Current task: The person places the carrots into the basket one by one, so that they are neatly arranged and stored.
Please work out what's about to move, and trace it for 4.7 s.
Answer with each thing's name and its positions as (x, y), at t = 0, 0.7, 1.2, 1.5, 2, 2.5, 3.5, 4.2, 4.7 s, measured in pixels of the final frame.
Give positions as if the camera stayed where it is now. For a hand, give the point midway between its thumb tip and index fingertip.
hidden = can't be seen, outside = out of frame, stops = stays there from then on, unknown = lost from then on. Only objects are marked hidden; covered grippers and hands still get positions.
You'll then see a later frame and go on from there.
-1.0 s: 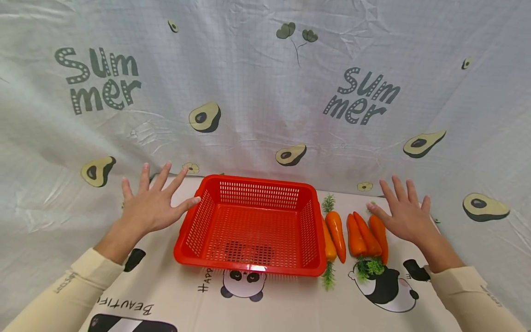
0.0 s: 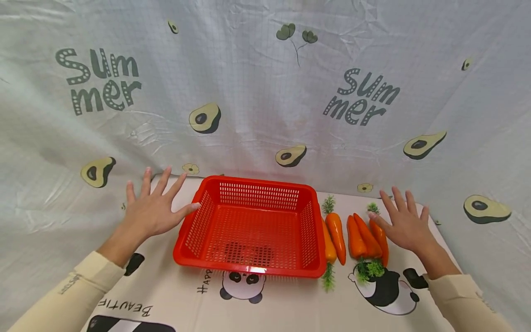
orange carrot with green top: (380, 238) (380, 238) (380, 238) (380, 238) (380, 238) (380, 238) (384, 235) (390, 228) (387, 225)
left hand: (188, 188) (189, 193) (190, 196) (190, 198) (192, 202) (186, 206) (188, 215) stops
right hand: (371, 201) (375, 208) (375, 212) (377, 217) (378, 223) (380, 227) (383, 232) (388, 225) (385, 222)

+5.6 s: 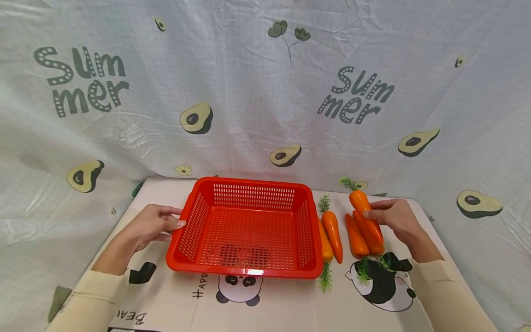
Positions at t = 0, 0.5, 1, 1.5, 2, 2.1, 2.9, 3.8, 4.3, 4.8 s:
orange carrot with green top: (367, 213) (360, 210) (352, 207) (341, 203) (331, 201) (328, 200) (310, 198) (291, 199) (279, 199) (270, 198)
right hand: (361, 209) (355, 206) (347, 203) (336, 199) (325, 197) (322, 197) (305, 195) (285, 196) (273, 198) (265, 197)

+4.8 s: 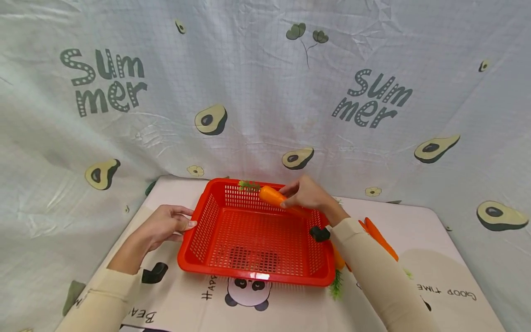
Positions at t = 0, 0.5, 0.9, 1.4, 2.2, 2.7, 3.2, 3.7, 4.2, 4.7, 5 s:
orange carrot with green top: (282, 201) (275, 201) (272, 201) (269, 202) (266, 205) (266, 207) (266, 207) (267, 209) (266, 212) stops
right hand: (276, 200) (269, 199) (266, 200) (262, 201) (259, 203) (259, 205) (260, 206) stops

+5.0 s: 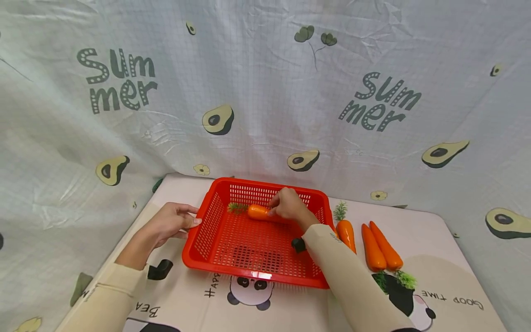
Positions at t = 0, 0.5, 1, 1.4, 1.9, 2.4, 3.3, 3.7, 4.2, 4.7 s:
orange carrot with green top: (387, 246) (387, 246) (387, 246) (387, 246) (387, 246) (387, 247) (388, 239) (386, 233) (378, 225) (369, 218)
right hand: (265, 210) (281, 197) (307, 195) (343, 204) (379, 228) (385, 247) (389, 241) (386, 236) (378, 228) (368, 220)

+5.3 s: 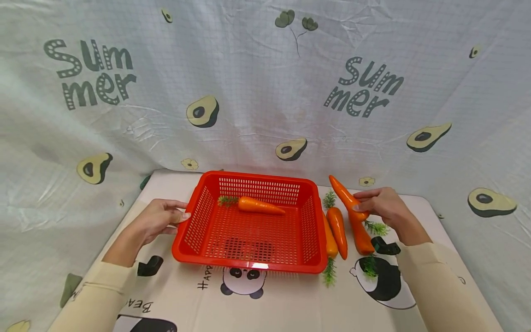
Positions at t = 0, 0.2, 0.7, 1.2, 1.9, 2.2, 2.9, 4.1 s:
orange carrot with green top: (348, 199) (345, 197) (331, 195) (318, 192) (303, 190) (299, 190) (289, 194) (271, 199)
right hand: (349, 201) (344, 199) (333, 197) (320, 194) (306, 193) (300, 193) (291, 195) (274, 199)

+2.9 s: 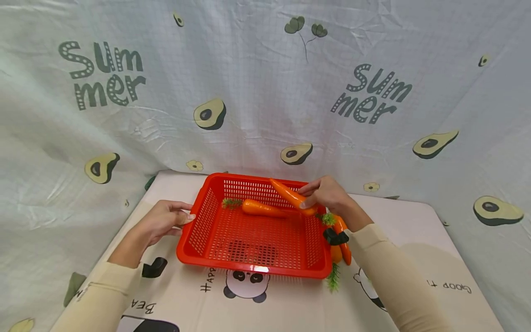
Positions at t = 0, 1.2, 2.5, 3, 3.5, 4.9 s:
orange carrot with green top: (294, 198) (276, 203) (267, 208) (266, 208) (266, 209) (265, 212)
right hand: (295, 199) (278, 203) (270, 207) (269, 208) stops

